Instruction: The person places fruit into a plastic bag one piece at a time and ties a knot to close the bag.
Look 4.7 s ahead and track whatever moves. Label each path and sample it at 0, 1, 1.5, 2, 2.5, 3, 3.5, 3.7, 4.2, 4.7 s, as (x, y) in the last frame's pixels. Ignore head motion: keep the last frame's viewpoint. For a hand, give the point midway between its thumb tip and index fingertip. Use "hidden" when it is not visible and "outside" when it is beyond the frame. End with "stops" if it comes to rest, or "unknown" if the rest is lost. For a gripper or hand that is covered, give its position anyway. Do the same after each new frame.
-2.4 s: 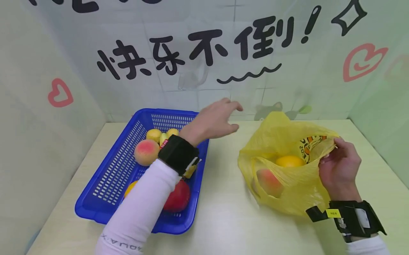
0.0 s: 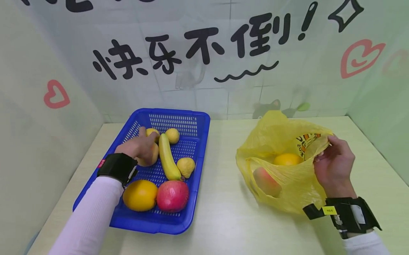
pink and yellow peach: (147, 154) (147, 151) (152, 143) (177, 129) (202, 121) (239, 122) (271, 127) (282, 133) (292, 140) (284, 141)
left hand: (152, 149) (155, 149) (161, 141) (181, 127) (206, 119) (240, 120) (271, 127) (280, 132) (289, 138) (280, 136)

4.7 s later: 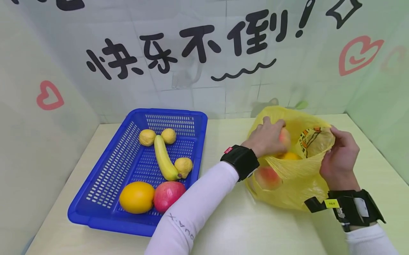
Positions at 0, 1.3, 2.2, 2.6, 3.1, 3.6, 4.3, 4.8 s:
pink and yellow peach: (282, 140) (279, 147) (274, 148) stops
left hand: (278, 135) (276, 138) (244, 118) (219, 115) (181, 121) (161, 136) (162, 154) (163, 158)

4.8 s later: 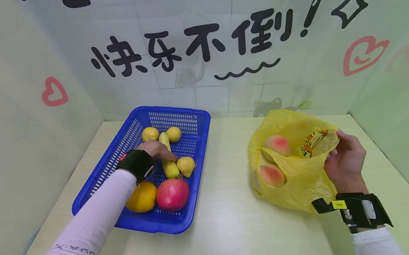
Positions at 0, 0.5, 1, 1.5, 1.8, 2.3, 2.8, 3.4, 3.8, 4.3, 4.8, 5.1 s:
yellow banana: (167, 156) (165, 153) (164, 141) (166, 128) (173, 120) (199, 116) (229, 120) (267, 135) (279, 140) (291, 147) (292, 151) (295, 151)
left hand: (166, 156) (166, 155) (165, 143) (164, 128) (169, 125) (197, 120) (224, 124) (251, 134) (260, 140) (275, 145) (281, 152) (281, 153)

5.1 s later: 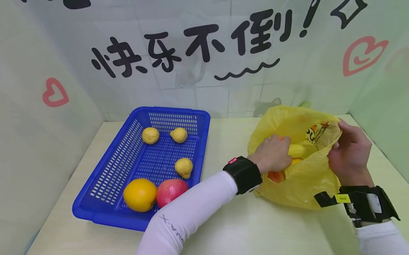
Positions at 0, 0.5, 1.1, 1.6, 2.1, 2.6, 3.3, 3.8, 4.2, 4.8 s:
left hand: (281, 153) (288, 154) (281, 153) (265, 146) (243, 135) (207, 140) (181, 184) (179, 195) (180, 199) (179, 187)
right hand: (332, 125) (333, 129) (332, 128) (332, 128) (332, 127) (332, 128) (334, 130) (332, 128) (333, 129) (340, 132)

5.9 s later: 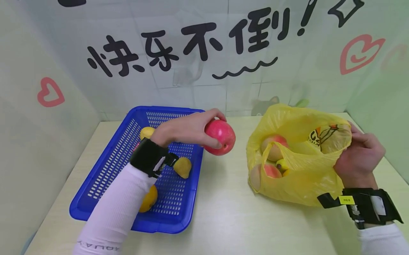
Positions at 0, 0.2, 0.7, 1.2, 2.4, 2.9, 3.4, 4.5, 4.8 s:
red apple: (219, 137) (228, 136) (247, 141) (263, 145) (274, 152) (273, 154) (273, 153) (269, 155) (269, 155)
left hand: (220, 134) (229, 132) (250, 139) (264, 146) (271, 154) (273, 157) (274, 151) (269, 141) (252, 134)

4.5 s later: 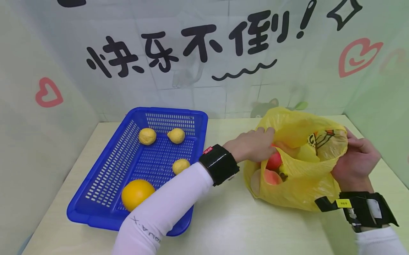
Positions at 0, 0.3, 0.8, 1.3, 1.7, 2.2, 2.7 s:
large orange: (137, 195) (137, 195) (137, 195) (137, 195) (143, 195) (144, 193) (150, 186)
left hand: (268, 143) (251, 136) (204, 134) (163, 185) (148, 197) (148, 195) (151, 186)

